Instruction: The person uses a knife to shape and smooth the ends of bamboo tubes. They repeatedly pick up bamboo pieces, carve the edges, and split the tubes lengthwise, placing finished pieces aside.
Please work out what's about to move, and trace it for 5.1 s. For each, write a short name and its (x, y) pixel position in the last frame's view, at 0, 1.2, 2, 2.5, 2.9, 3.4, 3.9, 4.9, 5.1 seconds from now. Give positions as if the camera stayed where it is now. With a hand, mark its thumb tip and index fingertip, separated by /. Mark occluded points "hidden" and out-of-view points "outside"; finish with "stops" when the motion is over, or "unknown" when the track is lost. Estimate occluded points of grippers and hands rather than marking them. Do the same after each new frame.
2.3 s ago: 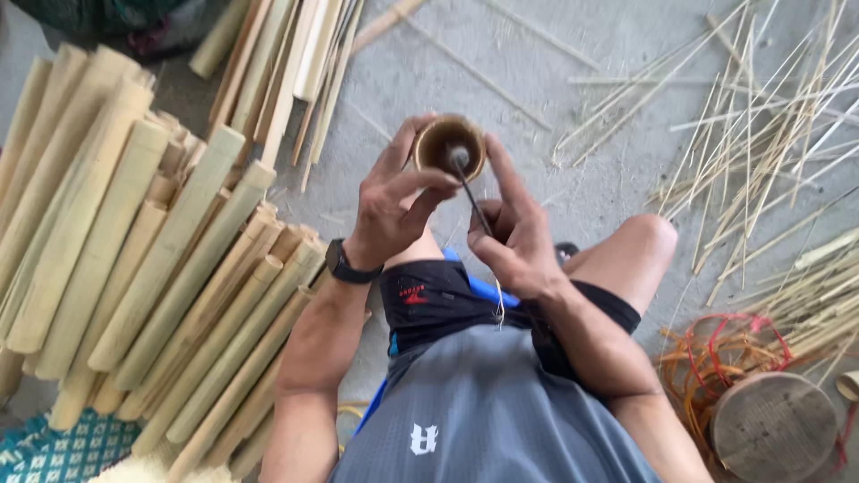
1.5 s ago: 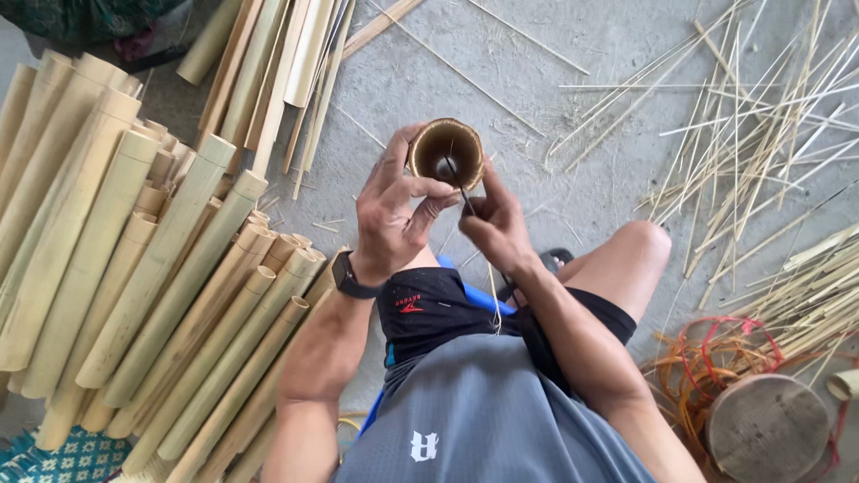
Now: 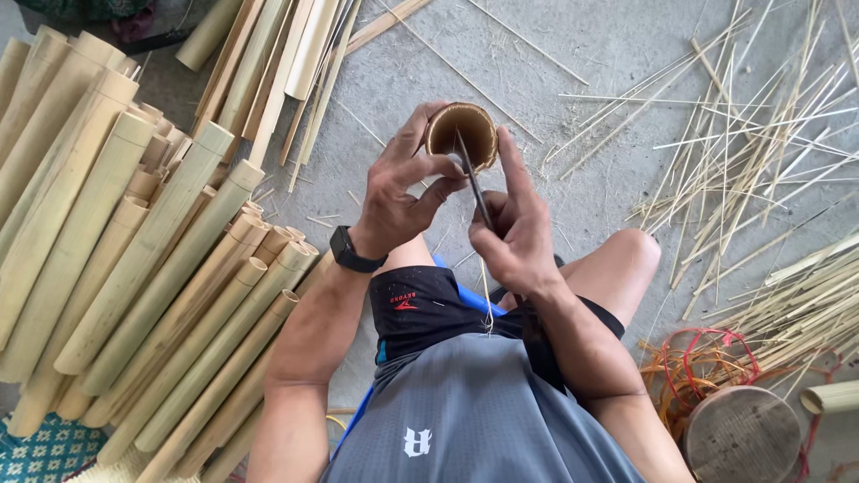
dark-bladed knife: (487, 221) (476, 221) (474, 216) (474, 225) (487, 243) (476, 219) stops
bamboo tube piece: (460, 140) (453, 145) (448, 148) (450, 148) (455, 161) (440, 148) (449, 148) stops
left hand: (465, 183)/(458, 167) (460, 185)/(451, 171) (457, 189)/(449, 173) (456, 188)/(450, 170) (459, 197)/(451, 187) (447, 190)/(442, 176) (455, 187)/(452, 172) stops
right hand: (483, 228)/(514, 135) (479, 233)/(507, 135) (465, 220)/(484, 135) (476, 237)/(505, 137) (481, 252)/(507, 142) (471, 230)/(487, 141) (475, 235)/(503, 135) (478, 232)/(496, 132) (475, 232)/(506, 131)

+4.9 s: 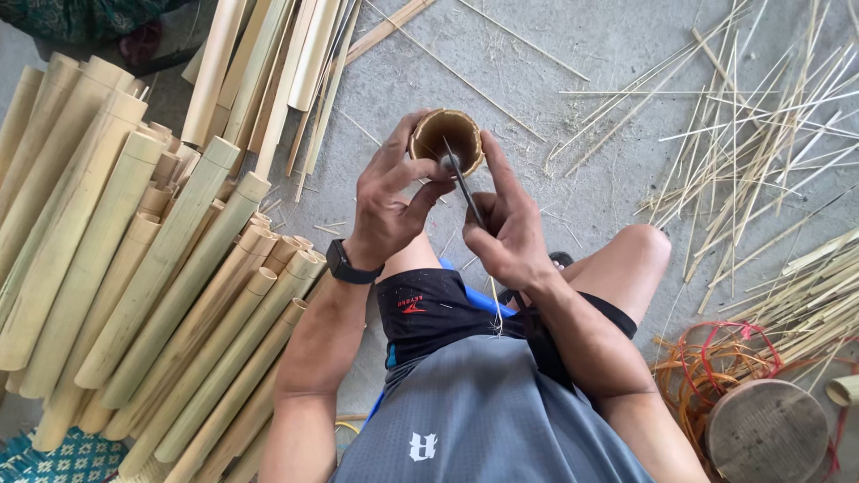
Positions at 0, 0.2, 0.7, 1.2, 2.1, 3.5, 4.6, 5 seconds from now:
dark-bladed knife: (481, 223) (478, 225) (483, 238) (469, 221) (477, 227) (491, 247) (510, 249) (491, 263)
bamboo tube piece: (446, 145) (450, 146) (450, 156) (438, 147) (425, 127) (448, 158) (454, 173) (383, 110)
split bamboo half: hidden hidden hidden hidden hidden hidden (502, 138) (455, 273)
left hand: (455, 184)/(445, 167) (458, 183)/(449, 169) (458, 190)/(450, 176) (443, 181)/(429, 169) (437, 167)/(437, 155) (452, 201)/(435, 197) (478, 180)/(446, 180) (405, 131)/(377, 125)
right hand: (479, 232)/(495, 132) (476, 232)/(504, 130) (475, 246)/(499, 133) (464, 227)/(473, 155) (480, 247)/(490, 157) (455, 197)/(459, 179) (474, 186)/(475, 159) (485, 265)/(487, 226)

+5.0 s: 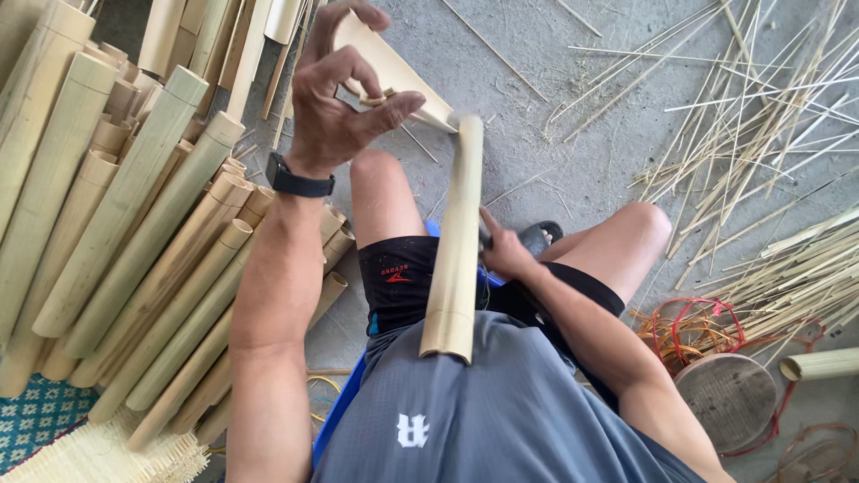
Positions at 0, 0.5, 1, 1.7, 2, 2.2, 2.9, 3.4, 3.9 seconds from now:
dark-bladed knife: (487, 241) (603, 234) (523, 212) (487, 221) (474, 202) (481, 209) (478, 217) (474, 204) (481, 216)
bamboo tube piece: (389, 74) (479, 104) (482, 144) (485, 159) (473, 145) (470, 154) (478, 149) (471, 138) (483, 143)
left hand: (413, 101)/(381, 92) (461, 135)/(458, 119) (475, 175)/(470, 162) (471, 195)/(477, 178) (459, 185)/(455, 168) (456, 182)/(454, 169) (456, 177)/(467, 163) (454, 168)/(451, 156) (462, 175)/(465, 165)
right hand: (481, 243)/(486, 201) (591, 222)/(556, 188) (506, 227)/(544, 123) (478, 233)/(525, 121) (470, 208)/(505, 118) (482, 224)/(509, 125) (478, 227)/(520, 121) (470, 208)/(503, 110) (481, 230)/(525, 123)

